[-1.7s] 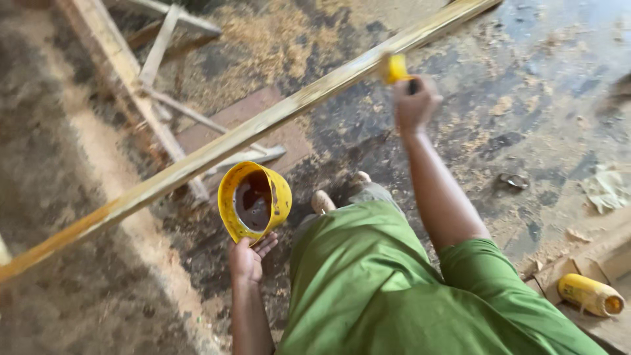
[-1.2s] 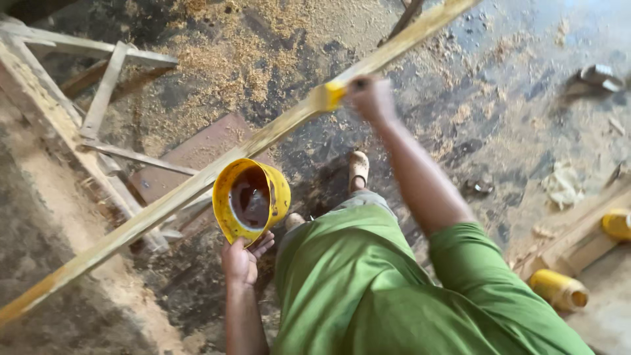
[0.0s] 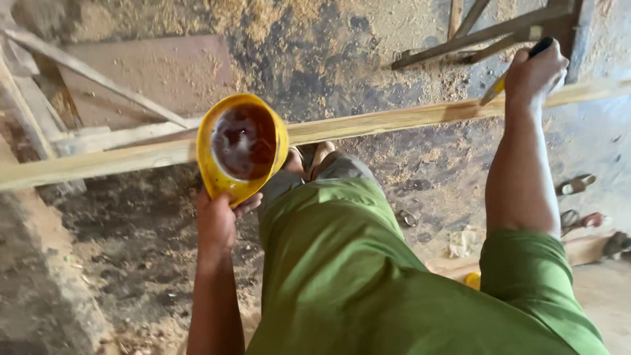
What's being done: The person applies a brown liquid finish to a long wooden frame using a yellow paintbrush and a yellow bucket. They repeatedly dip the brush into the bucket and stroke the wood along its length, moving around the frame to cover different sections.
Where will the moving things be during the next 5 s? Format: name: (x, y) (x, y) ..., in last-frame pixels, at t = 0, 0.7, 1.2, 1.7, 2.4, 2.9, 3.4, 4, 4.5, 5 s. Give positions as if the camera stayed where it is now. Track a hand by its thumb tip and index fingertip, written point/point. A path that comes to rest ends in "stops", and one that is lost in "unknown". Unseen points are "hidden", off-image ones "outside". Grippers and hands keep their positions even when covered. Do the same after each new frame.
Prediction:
yellow plastic bucket: (243, 148) (305, 99) (372, 61) (401, 59) (473, 49) (541, 45) (549, 47) (572, 40) (598, 36) outside
yellow paintbrush with black tip: (505, 81) (504, 49) (490, 80) (472, 85) (505, 82) (595, 69) outside outside outside outside
left hand: (229, 187)/(242, 177) (289, 139)/(289, 117) (356, 90)/(357, 76) (384, 85)/(386, 71) (455, 74)/(455, 58) (527, 70)/(524, 55) (533, 71)/(522, 42) (544, 60)/(527, 35) (570, 55)/(559, 28) (621, 49)/(612, 17)
right hand: (486, 53)/(489, 58) (496, 50)/(504, 52) (502, 52)/(508, 59) (491, 65)/(494, 72) (526, 55)/(534, 63) (599, 46)/(598, 50) outside outside outside outside

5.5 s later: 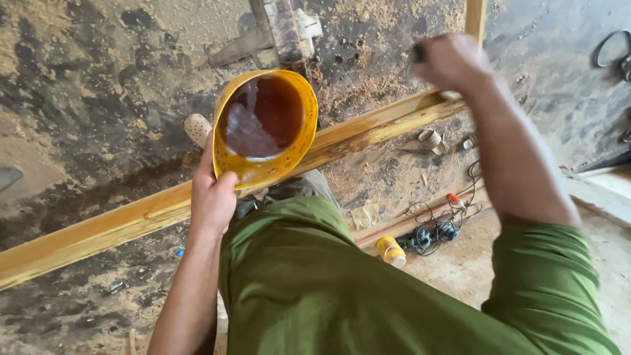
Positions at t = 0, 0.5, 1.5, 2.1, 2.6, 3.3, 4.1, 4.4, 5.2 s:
yellow plastic bucket: (265, 128) (236, 138) (109, 234) (26, 342) (28, 354) outside outside outside outside
yellow paintbrush with black tip: (432, 67) (434, 71) (414, 69) (43, 173) (152, 137) (130, 142) outside (18, 209) outside
left hand: (233, 175)/(220, 126) (216, 191)/(202, 149) (125, 286)/(115, 261) outside outside outside outside outside outside
right hand: (419, 65)/(427, 63) (435, 40)/(447, 34) (347, 34)/(363, 20) (8, 150)/(28, 147) (112, 130)/(111, 105) (80, 132)/(88, 105) outside outside outside

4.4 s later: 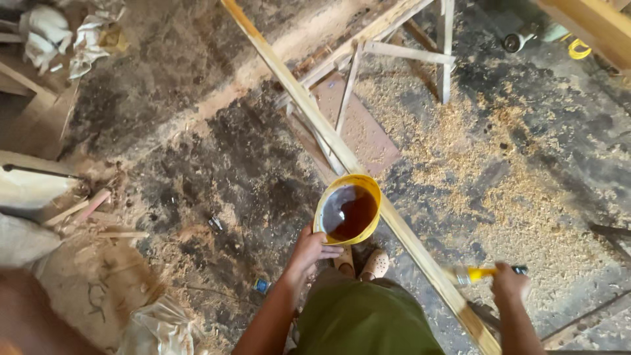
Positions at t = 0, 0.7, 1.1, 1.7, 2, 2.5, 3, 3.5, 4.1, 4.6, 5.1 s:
yellow plastic bucket: (348, 210) (352, 216) (346, 218) (358, 216) (351, 219) (354, 223) (366, 221) (369, 223) (354, 220) (331, 208) (302, 204)
yellow paintbrush with black tip: (476, 274) (428, 207) (454, 244) (475, 270) (471, 263) (473, 267) (481, 259) (616, 172) (516, 212) (466, 231) (430, 260)
left hand: (322, 236)/(325, 218) (328, 243)/(331, 229) (325, 247)/(328, 233) (333, 244)/(336, 228) (328, 245)/(335, 236) (331, 247)/(338, 239) (341, 244)/(347, 238) (345, 245)/(355, 240) (330, 246)/(335, 236) (303, 228)/(315, 223) (276, 217)/(286, 215)
right hand: (497, 256)/(494, 266) (444, 194)/(448, 203) (466, 225)/(473, 239) (495, 251)/(499, 267) (491, 244)/(493, 259) (494, 254)/(494, 266) (509, 257)/(503, 267) outside/(630, 189) (543, 227)/(536, 231) (492, 248)/(484, 250) (453, 284)/(446, 283)

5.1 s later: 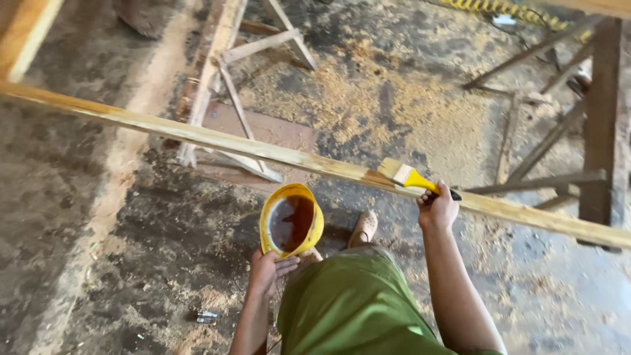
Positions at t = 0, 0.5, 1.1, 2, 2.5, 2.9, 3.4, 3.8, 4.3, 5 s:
yellow plastic bucket: (291, 221) (295, 217) (296, 214) (235, 201) (227, 182) (212, 179) (166, 166) (126, 164) (127, 151) (135, 158)
yellow paintbrush with black tip: (415, 179) (424, 171) (498, 200) (359, 166) (329, 143) (325, 146) (303, 138) (209, 129) (293, 148) (345, 176)
left hand: (279, 250)/(285, 241) (283, 251)/(290, 240) (283, 245)/(288, 234) (215, 230)/(223, 217) (215, 217)/(224, 208) (201, 210)/(209, 202) (147, 195)/(160, 188) (101, 191)/(114, 181) (103, 175)/(117, 168) (106, 179)/(121, 172)
right hand: (443, 182)/(438, 186) (448, 171)/(446, 177) (514, 186)/(522, 187) (371, 160)/(374, 163) (345, 135)/(346, 139) (339, 136)/(340, 139) (314, 132)/(311, 132) (218, 123)/(223, 128) (305, 140)/(306, 141) (354, 169)/(353, 175)

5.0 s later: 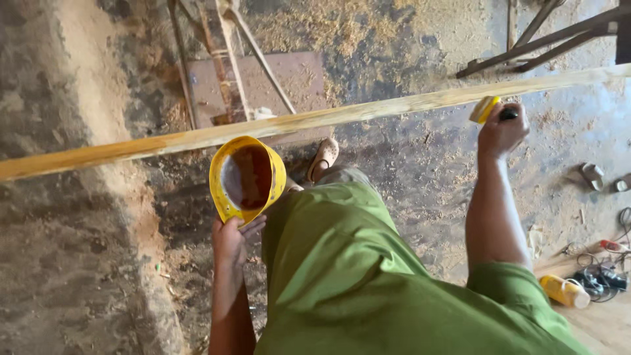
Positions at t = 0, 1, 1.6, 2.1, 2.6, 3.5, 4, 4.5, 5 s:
yellow plastic bucket: (246, 180) (280, 159) (298, 171) (306, 163) (319, 160) (308, 164) (293, 176) (297, 167) (317, 162)
yellow paintbrush with black tip: (488, 109) (435, 74) (454, 72) outside outside (408, 75) (459, 98) (416, 112) (370, 161)
left hand: (239, 218)/(241, 202) (275, 197)/(278, 184) (305, 209)/(297, 194) (312, 202)/(307, 189) (321, 197)/(320, 184) (310, 203)/(308, 189) (289, 212)/(287, 195) (279, 199)/(277, 179) (293, 190)/(285, 162)
right hand: (502, 100)/(498, 106) (451, 71)/(450, 76) (464, 51)/(462, 57) outside outside (430, 71)/(425, 72) (472, 90)/(469, 94) (430, 111)/(428, 113) (395, 160)/(394, 155)

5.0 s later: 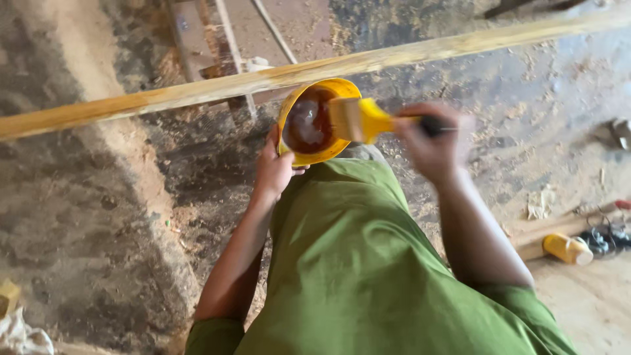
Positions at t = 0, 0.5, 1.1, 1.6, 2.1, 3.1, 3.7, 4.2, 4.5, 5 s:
yellow plastic bucket: (317, 121) (338, 123) (312, 112) (219, 148) (128, 176) (114, 194) (108, 211) (105, 211) (100, 214) (97, 222)
yellow paintbrush with black tip: (375, 120) (397, 108) (368, 73) (270, 64) (232, 79) (290, 89) (61, 127) (223, 77) (13, 129) (123, 85)
left hand: (291, 153)/(282, 121) (312, 153)/(304, 118) (303, 158)/(287, 127) (225, 192)/(213, 170) (126, 218)/(119, 195) (113, 238)/(113, 216) (112, 252)/(113, 232) (115, 251)/(113, 232) (116, 254)/(112, 235) (113, 258)/(113, 243)
right hand: (403, 120)/(403, 114) (415, 102)/(416, 100) (398, 50)/(397, 55) (296, 35)/(300, 39) (247, 63)/(250, 67) (308, 82)/(309, 85) (75, 125)/(79, 119) (229, 65)/(233, 72) (17, 122)/(16, 119) (128, 73)/(130, 69)

